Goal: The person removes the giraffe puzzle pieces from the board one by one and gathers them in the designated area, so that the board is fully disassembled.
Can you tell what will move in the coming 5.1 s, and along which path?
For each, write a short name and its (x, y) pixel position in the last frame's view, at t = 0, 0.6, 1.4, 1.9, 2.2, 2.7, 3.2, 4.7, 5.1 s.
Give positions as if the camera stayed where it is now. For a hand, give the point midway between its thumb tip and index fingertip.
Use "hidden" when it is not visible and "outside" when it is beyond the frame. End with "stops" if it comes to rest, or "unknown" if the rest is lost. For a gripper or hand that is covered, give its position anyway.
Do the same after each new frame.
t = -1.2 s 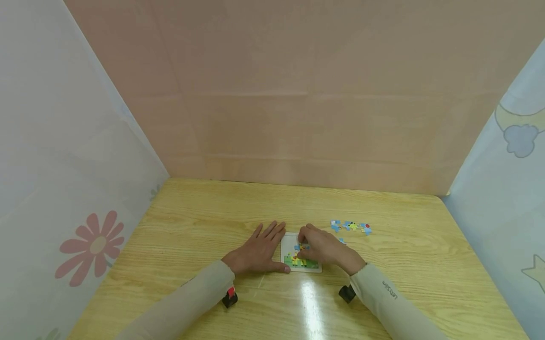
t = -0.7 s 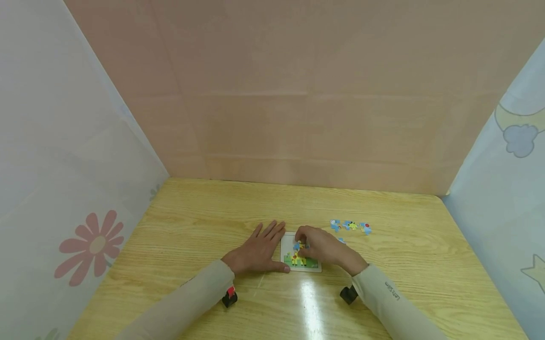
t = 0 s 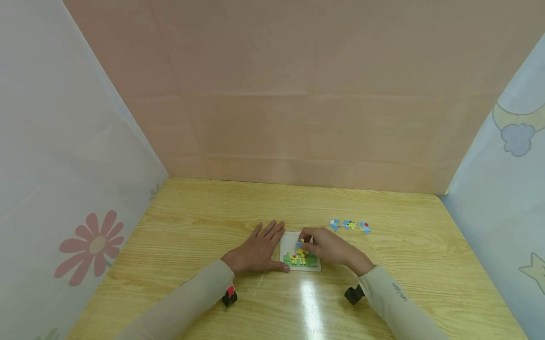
yellow and blue giraffe body puzzle piece: (302, 249) (326, 241) (353, 244) (354, 243) (353, 243) (354, 243) hidden (354, 241) (354, 241)
right hand: (305, 250) (331, 238) (358, 239) (359, 240) (358, 240) (358, 238) (336, 241) (315, 254) (314, 258)

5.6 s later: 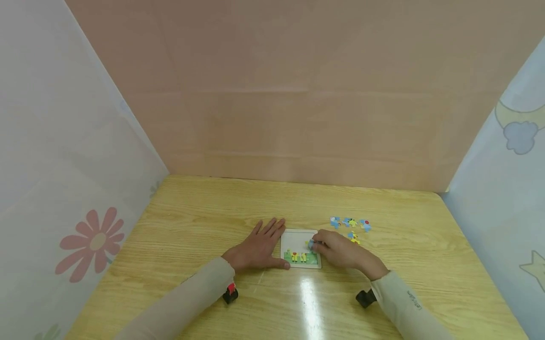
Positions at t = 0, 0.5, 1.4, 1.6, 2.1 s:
light blue sky puzzle piece: (313, 245) (335, 242) (368, 238) stops
right hand: (320, 253) (343, 244) (376, 239) stops

